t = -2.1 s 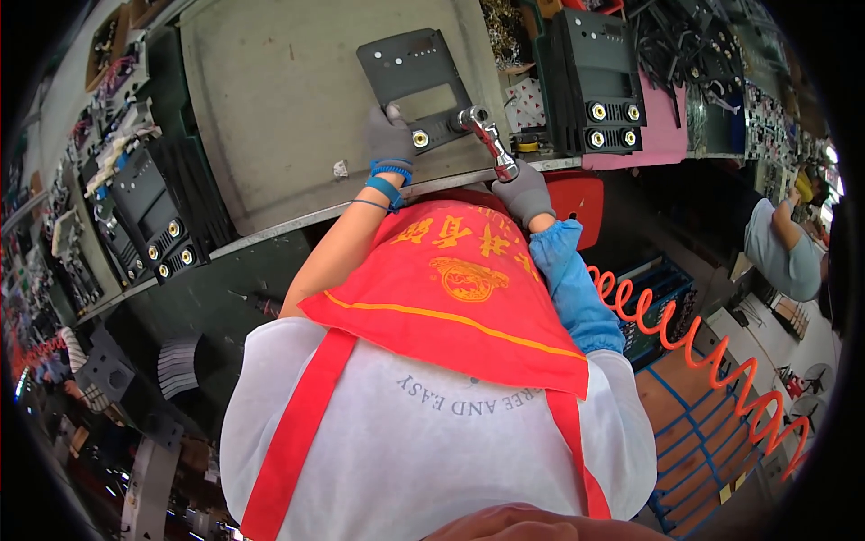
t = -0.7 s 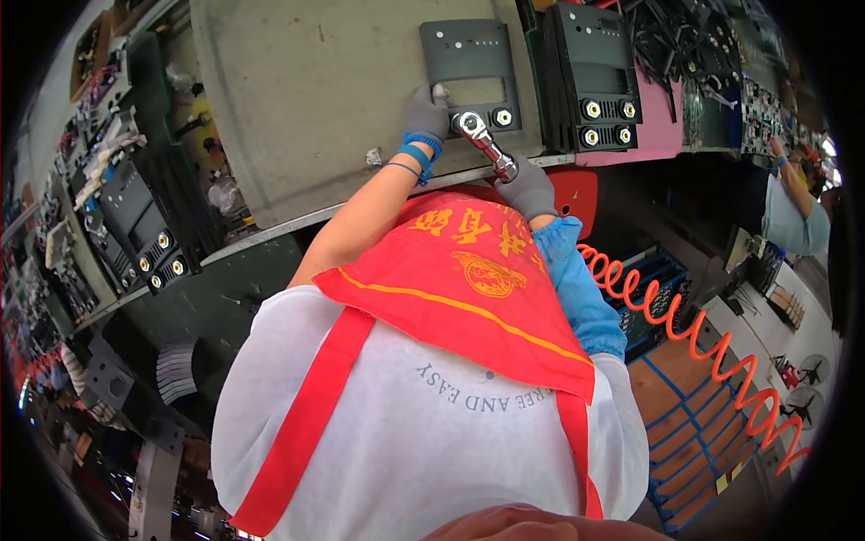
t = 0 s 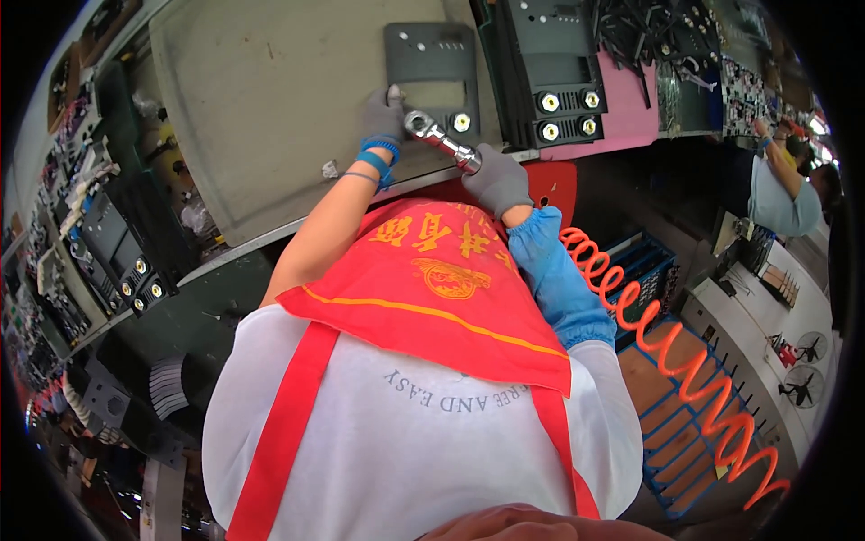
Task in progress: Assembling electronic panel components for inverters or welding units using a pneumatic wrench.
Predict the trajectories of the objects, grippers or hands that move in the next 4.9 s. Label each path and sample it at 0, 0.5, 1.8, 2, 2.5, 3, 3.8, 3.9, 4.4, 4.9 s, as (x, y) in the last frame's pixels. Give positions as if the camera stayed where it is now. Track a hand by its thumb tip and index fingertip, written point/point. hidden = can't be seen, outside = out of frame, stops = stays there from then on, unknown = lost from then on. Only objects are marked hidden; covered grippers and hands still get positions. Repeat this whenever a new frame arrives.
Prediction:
chrome and red pneumatic ratchet wrench: (445, 142) (620, 123) (604, 116) (607, 117) (575, 102) (573, 103) (575, 125) (571, 129) stops
orange coiled air hose: (662, 345) (736, 340) (748, 281) (755, 277) (755, 238) (762, 235) (761, 242) (755, 235) (749, 242) (745, 246)
left hand: (395, 85)/(398, 97) (495, 62)/(462, 53) (511, 67)/(484, 48) (512, 66)/(488, 43) (517, 66)/(498, 39) (519, 65)/(499, 41) (520, 63)/(501, 40) (522, 63)/(504, 41) (522, 62)/(505, 64) (520, 63)/(504, 68)
right hand: (469, 170)/(481, 163) (623, 161)/(626, 148) (619, 143)/(623, 135) (625, 143)/(630, 134) (600, 126)/(598, 111) (601, 126)/(599, 111) (601, 143)/(601, 126) (595, 147)/(596, 129) (590, 148)/(591, 127) (590, 147)/(596, 137)

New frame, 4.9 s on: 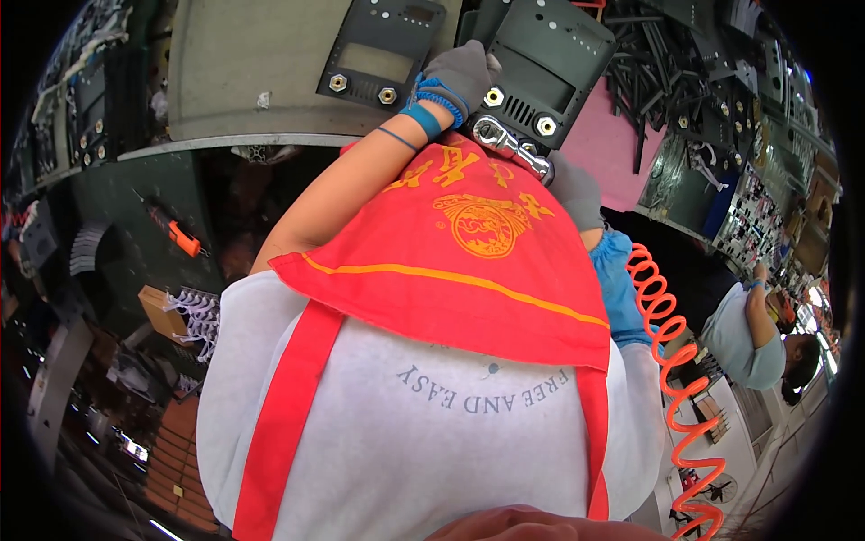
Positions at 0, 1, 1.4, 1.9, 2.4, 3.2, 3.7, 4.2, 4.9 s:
chrome and red pneumatic ratchet wrench: (515, 149) (547, 183) (550, 185) (578, 190) (571, 154) (551, 152) (555, 152) (513, 116) (515, 112)
pair of black panels with brass terminals: (542, 74) (524, 75) (531, 77) (482, 47) (379, 61) (405, 4) stops
black panel with two brass terminals: hidden hidden hidden (554, 83) (554, 83) (519, 60) stops
orange coiled air hose: (679, 362) (651, 428) (655, 408) (678, 397) (666, 394) (651, 387) (663, 384) (685, 351) (690, 343)
left hand: (490, 58)/(474, 60) (480, 66)/(463, 72) (483, 64)/(466, 69) (418, 30)/(404, 29) (336, 53)/(320, 65) (470, 62)/(461, 43) stops
right hand: (536, 175)/(550, 169) (556, 213)/(569, 210) (561, 211)/(574, 208) (563, 220)/(576, 209) (561, 194)/(571, 185) (548, 185)/(559, 182) (557, 182)/(567, 179) (527, 146)/(539, 138) (530, 143)/(543, 136)

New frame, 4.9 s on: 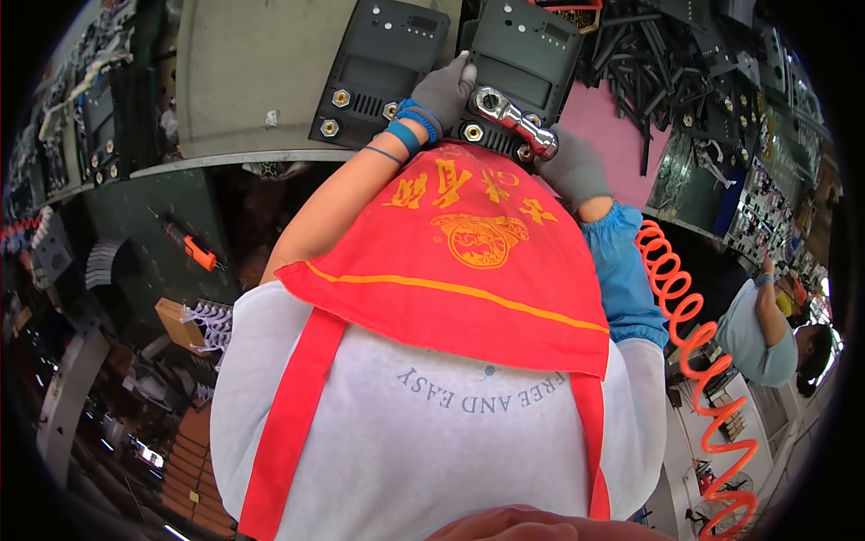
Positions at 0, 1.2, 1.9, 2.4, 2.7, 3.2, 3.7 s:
chrome and red pneumatic ratchet wrench: (519, 122) (581, 164) (549, 179) (551, 177) (552, 180) (515, 142) (511, 150)
black panel with two brass terminals: (523, 65) (379, 63) (370, 86) stops
orange coiled air hose: (699, 345) (673, 406) (666, 399) (665, 394) (669, 385) (701, 348) (680, 357)
left hand: (474, 68)/(465, 54) (326, 70)/(324, 55) (471, 88)/(455, 59) (468, 86)/(454, 67) (470, 85)/(457, 72) (472, 81)/(463, 69) (470, 89)/(460, 69)
right hand: (535, 152)/(548, 144) (569, 206)/(579, 199) (558, 209)/(570, 203) (558, 211)/(572, 208) (555, 210)/(573, 205) (531, 170)/(543, 156) (525, 174)/(538, 163)

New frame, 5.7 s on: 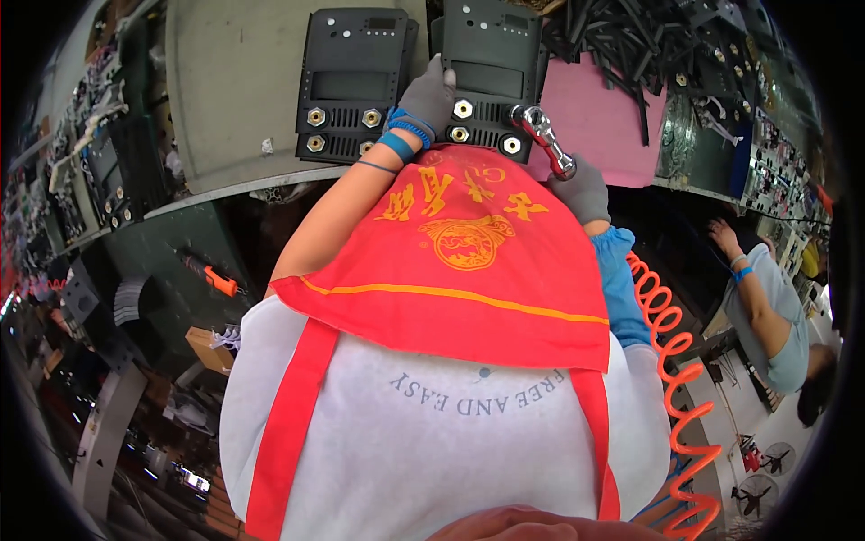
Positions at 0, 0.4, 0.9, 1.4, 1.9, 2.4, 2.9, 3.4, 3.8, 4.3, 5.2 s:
chrome and red pneumatic ratchet wrench: (549, 143) (548, 144) (541, 120) (511, 117) (505, 121) (506, 127) (538, 142) (558, 173) (542, 169) (542, 169) (515, 141)
black panel with two brass terminals: (491, 65) (490, 67) (490, 63) (492, 60) (491, 63) (491, 64) (407, 64) (349, 100) stops
orange coiled air hose: (683, 372) (682, 366) (701, 361) (713, 328) (721, 320) (698, 331) (719, 344) (674, 388) (665, 388) (642, 391) (685, 353)
left hand: (452, 74)/(438, 65) (450, 74)/(437, 61) (449, 69)/(437, 56) (452, 67)/(442, 64) (449, 69)/(440, 73) (450, 70)/(440, 63) (362, 72)/(354, 51) (357, 92)/(347, 73) (453, 95)/(441, 65) (461, 94)/(449, 96) (468, 90)/(454, 96)
right hand: (553, 174)/(564, 167) (553, 175)/(565, 171) (544, 155)/(553, 149) (520, 146)/(532, 139) (519, 150)/(531, 142) (516, 155)/(533, 143) (534, 178)/(550, 165) (558, 202)/(570, 201) (549, 198)/(561, 193) (543, 198)/(553, 195) (528, 171)/(537, 158)

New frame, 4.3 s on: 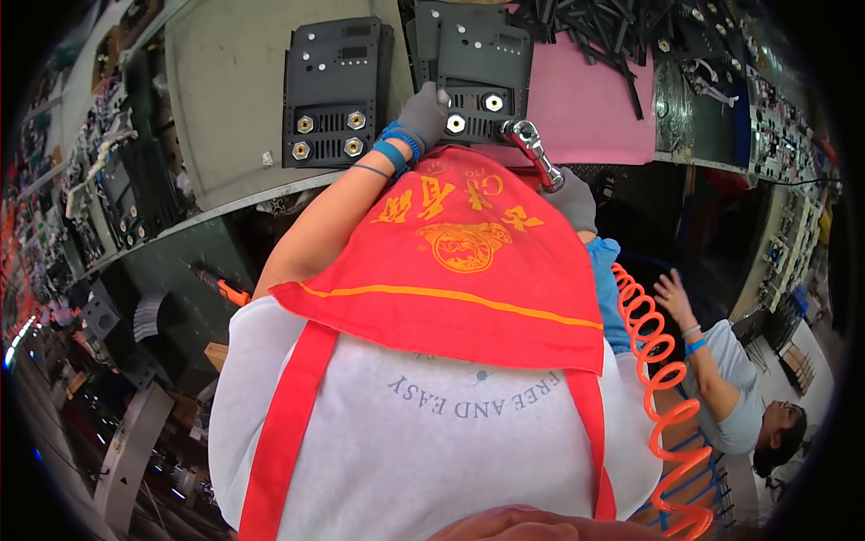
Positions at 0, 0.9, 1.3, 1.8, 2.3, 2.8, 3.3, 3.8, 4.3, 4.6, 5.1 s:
chrome and red pneumatic ratchet wrench: (538, 156) (503, 128) (500, 145) (494, 144) (517, 150) (540, 124) (523, 122) (523, 125) (508, 121) (483, 116) (486, 119)
black panel with two brass terminals: (481, 84) (483, 77) (484, 85) (477, 87) (439, 63) (313, 77) (309, 65) stops
black panel with two brass terminals: (453, 16) (453, 16) (453, 16) (453, 16) (453, 16) (453, 16) (453, 16) (459, 63) stops
orange coiled air hose: (666, 379) (708, 330) (694, 354) (680, 370) (722, 339) (707, 341) (688, 344) (669, 359) (682, 350) (698, 321) (680, 333)
left hand: (445, 91)/(436, 94) (451, 85)/(439, 93) (453, 101)/(442, 105) (445, 101)/(435, 105) (417, 89)/(407, 79) (285, 91)/(278, 85) (414, 67)/(402, 65) (429, 81)/(417, 87) (430, 78)/(416, 72) stops
right hand: (542, 184)/(553, 180) (520, 157)/(528, 143) (512, 172)/(530, 161) (511, 172)/(526, 164) (521, 179)/(540, 163) (537, 159)/(550, 154) (533, 153)/(548, 147) (531, 156)/(545, 151) (517, 153)/(529, 145) (504, 144)/(512, 133) (502, 150)/(514, 139)

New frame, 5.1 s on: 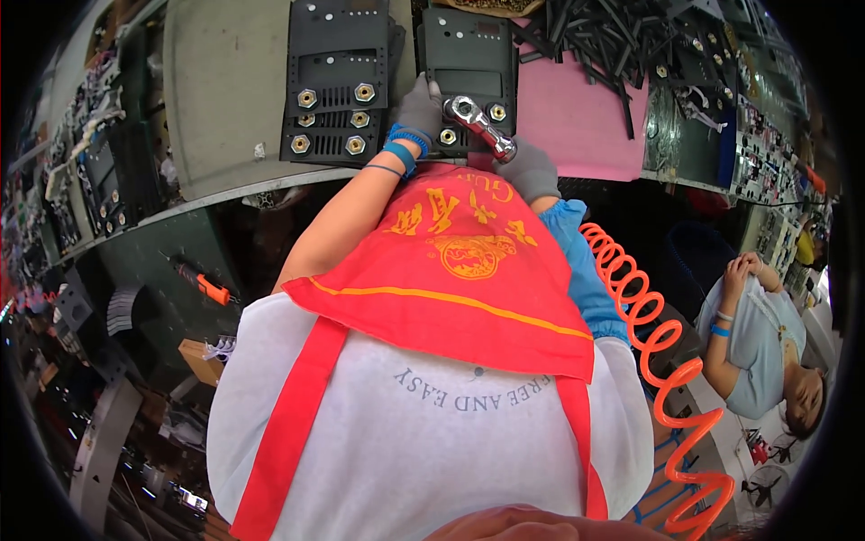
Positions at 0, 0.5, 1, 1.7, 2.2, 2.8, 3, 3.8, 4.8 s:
chrome and red pneumatic ratchet wrench: (484, 128) (484, 128) (522, 163) (524, 170) (525, 169) (496, 165) (489, 162) hidden (499, 17)
black panel with two brass terminals: (468, 72) (469, 72) (474, 73) (456, 84) (461, 83) (471, 77) (464, 73) (478, 65) (497, 115)
orange coiled air hose: (658, 341) (668, 341) (666, 376) (635, 390) (665, 376) (697, 342) (681, 338) (669, 204) hidden
left hand: (435, 83)/(424, 74) (434, 79)/(428, 82) (441, 82)/(425, 79) (432, 99)/(420, 112) (435, 93)/(423, 106) (445, 85)/(433, 107) (445, 92)/(437, 106) (466, 86)/(455, 97) (420, 78)/(412, 63)
right hand: (497, 160)/(509, 150) (502, 155)/(513, 147) (533, 193)/(546, 187) (529, 199)/(540, 196) (538, 194)/(548, 189) (513, 189)/(522, 176) (511, 187)/(518, 169) (527, 160)/(536, 150) (538, 66)/(549, 37)

